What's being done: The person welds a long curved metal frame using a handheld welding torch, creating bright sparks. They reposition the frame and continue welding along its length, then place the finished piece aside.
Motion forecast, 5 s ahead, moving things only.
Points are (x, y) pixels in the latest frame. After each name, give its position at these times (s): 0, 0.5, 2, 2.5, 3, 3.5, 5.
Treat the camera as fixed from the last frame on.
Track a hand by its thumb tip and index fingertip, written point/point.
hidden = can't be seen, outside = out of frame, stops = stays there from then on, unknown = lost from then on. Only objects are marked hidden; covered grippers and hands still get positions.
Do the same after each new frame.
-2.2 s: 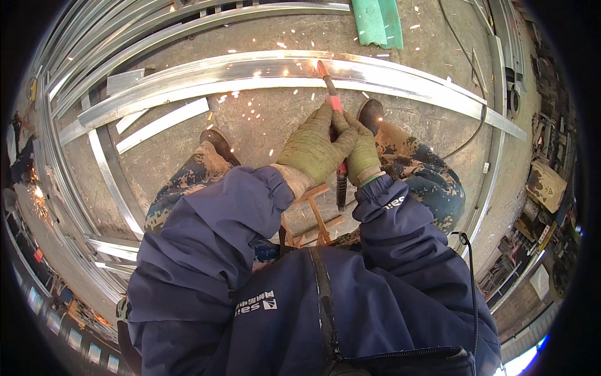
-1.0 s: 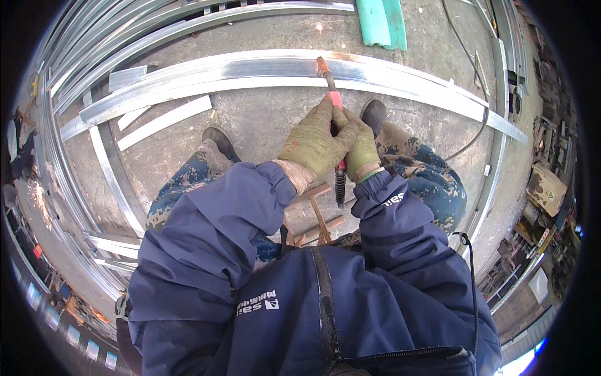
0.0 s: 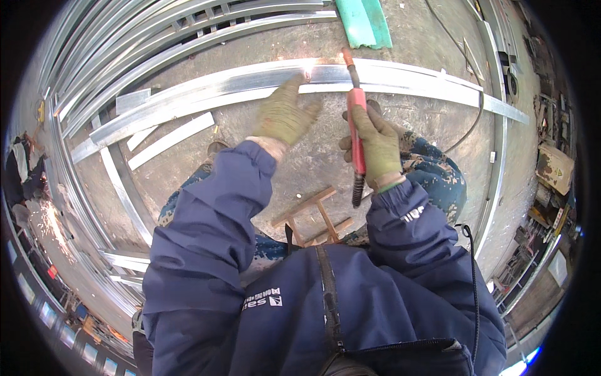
red-handled welding torch: (357, 111) (360, 121) (333, 123) (332, 123) (331, 121) (330, 120) (331, 116)
left hand: (320, 104)/(298, 78) (271, 100)/(274, 65) (266, 89)/(267, 66) (348, 155)/(325, 124) (352, 153)/(328, 124) (353, 151)/(332, 129) (351, 149)/(330, 122)
right hand: (358, 107)/(349, 107) (360, 127)/(353, 123) (335, 124)/(328, 129) (335, 125)/(325, 128) (334, 127)/(326, 128) (334, 126)/(324, 129) (336, 123)/(327, 124)

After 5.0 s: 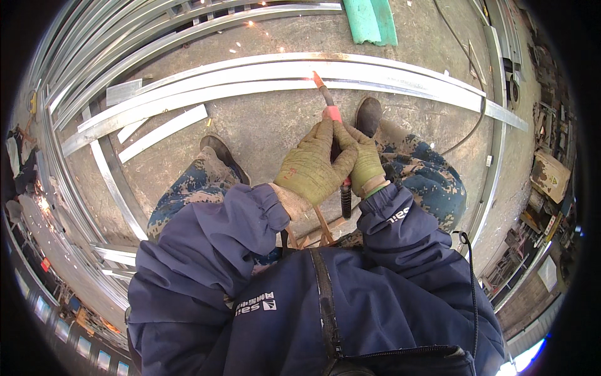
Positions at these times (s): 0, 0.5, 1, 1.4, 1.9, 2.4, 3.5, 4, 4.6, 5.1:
red-handled welding torch: (332, 116) (331, 115) (332, 114) (331, 113) (332, 112) (334, 111) (330, 113) (295, 147) (285, 138) (282, 131)
long metal tube with welded joint: (288, 70) (288, 70) (288, 70) (288, 70) (288, 70) (288, 70) (288, 70) (288, 70) (284, 71) (273, 78)
left hand: (353, 152)/(331, 121) (353, 152)/(325, 119) (352, 149)/(332, 120) (352, 148)/(332, 124) (351, 146)/(332, 121) (351, 146)/(331, 118) (350, 150)/(328, 120) (319, 164)/(306, 147) (318, 157)/(306, 140) (322, 151)/(310, 129)
right hand: (337, 123)/(328, 122) (335, 122)/(325, 122) (337, 122)/(326, 121) (336, 118)/(325, 119) (336, 119)/(326, 118) (337, 118)/(327, 117) (332, 120)/(322, 119) (294, 154)/(295, 142) (361, 87)/(371, 65) (373, 85)/(374, 79)

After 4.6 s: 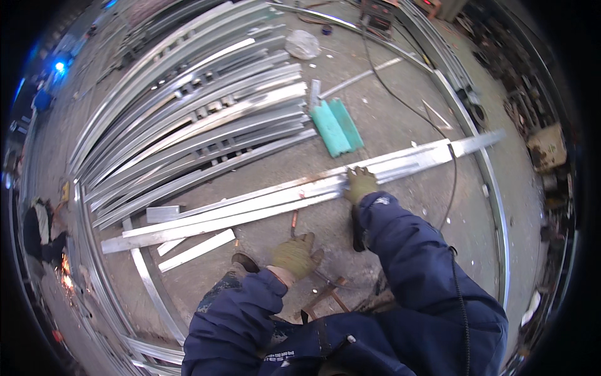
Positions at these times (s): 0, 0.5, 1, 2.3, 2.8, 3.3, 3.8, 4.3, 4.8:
long metal tube with welded joint: (282, 197) (277, 203) (262, 207) outside outside outside outside (190, 375) (210, 364)
left hand: (319, 253)/(309, 243) (322, 249)/(311, 235) (344, 248)/(337, 237) (335, 278)/(347, 257) (276, 331)/(276, 306) (200, 355)/(204, 350) (180, 364)/(183, 356) outside (257, 368)/(258, 372)
right hand: (344, 192)/(347, 171) (355, 186)/(354, 181) (369, 184)/(372, 170) (461, 297)/(470, 276) (419, 347)/(422, 345) (297, 367)/(269, 365) outside outside outside/(263, 368)

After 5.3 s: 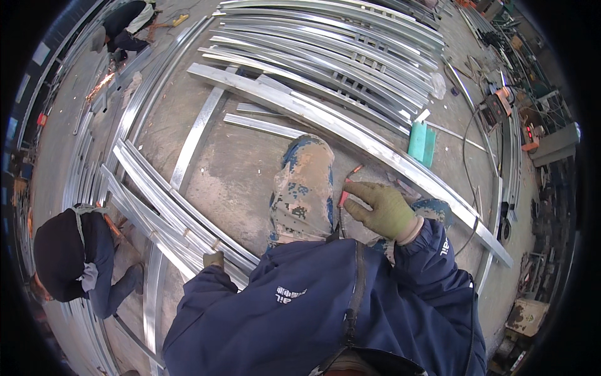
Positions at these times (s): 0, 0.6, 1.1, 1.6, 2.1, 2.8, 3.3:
long metal tube with welded joint: (178, 237) (135, 199) stops
long plain metal tube: hidden (269, 63) (269, 63) (269, 63) (260, 67) (270, 56) (294, 41)
left hand: (223, 249)/(213, 252) (244, 187)/(233, 183) (267, 114)/(256, 109) (266, 90)/(259, 87) stops
right hand: (349, 206)/(348, 188) (369, 186)/(369, 180) (346, 134)/(348, 133) (319, 96)/(324, 96) (314, 89)/(315, 96) (313, 73)/(313, 74) (332, 38)/(331, 39)

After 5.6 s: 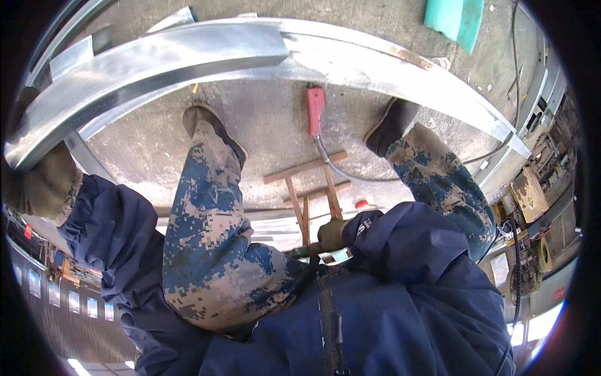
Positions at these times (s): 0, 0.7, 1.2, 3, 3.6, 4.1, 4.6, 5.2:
long plain metal tube: hidden (81, 153) (142, 72) (191, 52) stops
short metal tube: (105, 121) (105, 121) (105, 121) (65, 205) outside (433, 356) (450, 233) (415, 143)
small wooden folding stool: (313, 193) (333, 201) stops
right hand: (316, 252)/(326, 247) (336, 117)/(348, 75) (348, 90)/(348, 57) (275, 199)/(280, 126) (438, 304)/(507, 308) (436, 282)/(500, 300) (447, 184)/(483, 170) (424, 121)/(433, 91)

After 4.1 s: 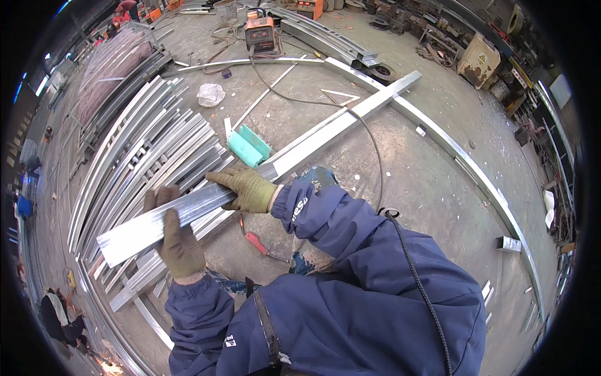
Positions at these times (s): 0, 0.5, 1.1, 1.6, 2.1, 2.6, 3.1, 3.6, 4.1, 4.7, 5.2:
long plain metal tube: (202, 228) (202, 228) (202, 228) (202, 228) (202, 228) (202, 228) (203, 271) (209, 268) (209, 267) (213, 264) (213, 263)
short metal tube: (193, 206) (229, 198) (246, 203) (248, 200) (250, 195) (274, 178) (277, 175) (284, 175) (282, 176) (270, 175) (269, 176)
left hand: (168, 215)/(151, 193) (175, 228)/(169, 213) (214, 234)/(210, 231) (225, 233)/(222, 231) (220, 230)/(221, 229) (227, 222)/(210, 214) (219, 215)/(205, 205) (228, 216)/(217, 203) stops
right hand: (227, 208)/(208, 176) (262, 194)/(246, 175) (270, 194)/(256, 185) (259, 208)/(242, 195) (255, 207)/(238, 197) (287, 174)/(277, 167) (271, 163)/(273, 156) (272, 161)/(274, 153) (268, 164)/(271, 158) (246, 200)/(244, 185) (250, 205)/(240, 191)

